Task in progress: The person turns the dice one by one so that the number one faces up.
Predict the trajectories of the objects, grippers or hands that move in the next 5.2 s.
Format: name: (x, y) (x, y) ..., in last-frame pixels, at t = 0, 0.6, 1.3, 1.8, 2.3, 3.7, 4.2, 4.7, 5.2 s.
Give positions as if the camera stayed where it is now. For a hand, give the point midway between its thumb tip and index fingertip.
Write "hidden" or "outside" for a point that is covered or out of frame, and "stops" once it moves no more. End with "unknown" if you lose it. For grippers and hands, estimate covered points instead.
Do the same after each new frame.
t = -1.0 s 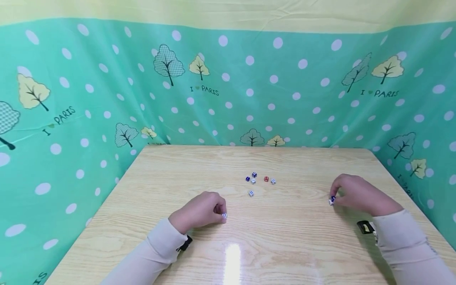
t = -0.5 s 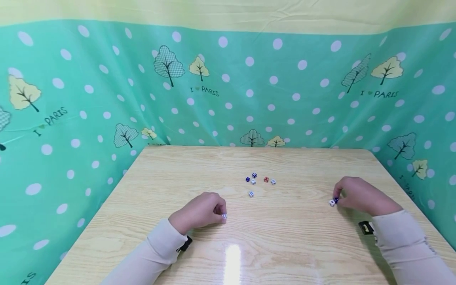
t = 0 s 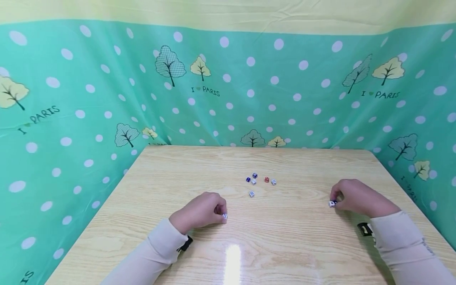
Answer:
white die: (274, 182) (274, 182) (274, 182) (274, 182) (274, 182) (274, 183) (275, 186) (276, 198) (279, 208)
right hand: (333, 208) (331, 209) (331, 209) (314, 201) (294, 193) (272, 185) (273, 190) (276, 201) (279, 214)

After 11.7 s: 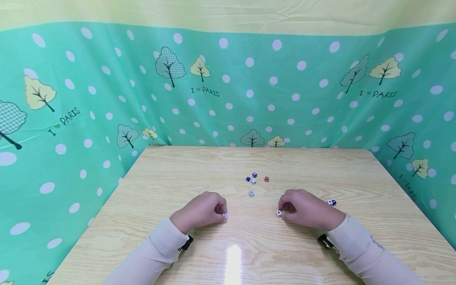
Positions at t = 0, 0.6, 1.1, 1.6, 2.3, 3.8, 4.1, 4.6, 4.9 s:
white die: (279, 213) (279, 213) (287, 211) (301, 209) (316, 206) (326, 203) stops
right hand: (279, 216) (276, 218) (286, 215) (300, 214) (315, 210) (326, 207) stops

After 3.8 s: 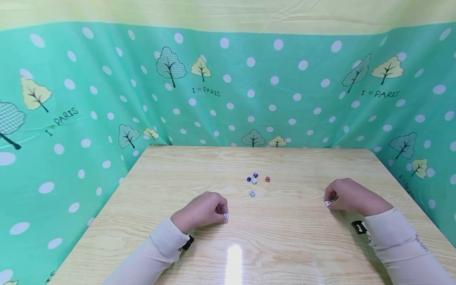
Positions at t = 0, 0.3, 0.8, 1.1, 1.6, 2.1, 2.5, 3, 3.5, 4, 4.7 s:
white die: (252, 193) (252, 193) (252, 193) (252, 193) (252, 193) (252, 193) (252, 193) (252, 193) (254, 195) (259, 203) (269, 213)
right hand: (327, 208) (328, 207) (328, 208) (328, 208) (310, 204) (280, 199) (264, 198) (251, 196) (252, 199) (258, 207) (267, 217)

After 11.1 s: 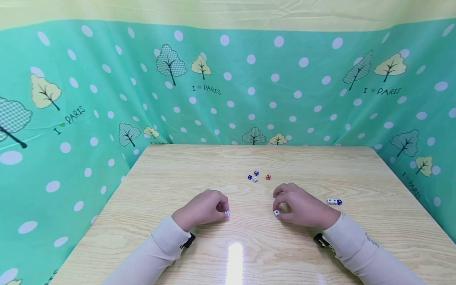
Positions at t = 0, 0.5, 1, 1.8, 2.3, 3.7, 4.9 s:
white die: (276, 213) (280, 211) (282, 210) (291, 208) (299, 209) (319, 206) (325, 201)
right hand: (274, 217) (278, 216) (280, 215) (290, 213) (298, 213) (318, 211) (323, 206)

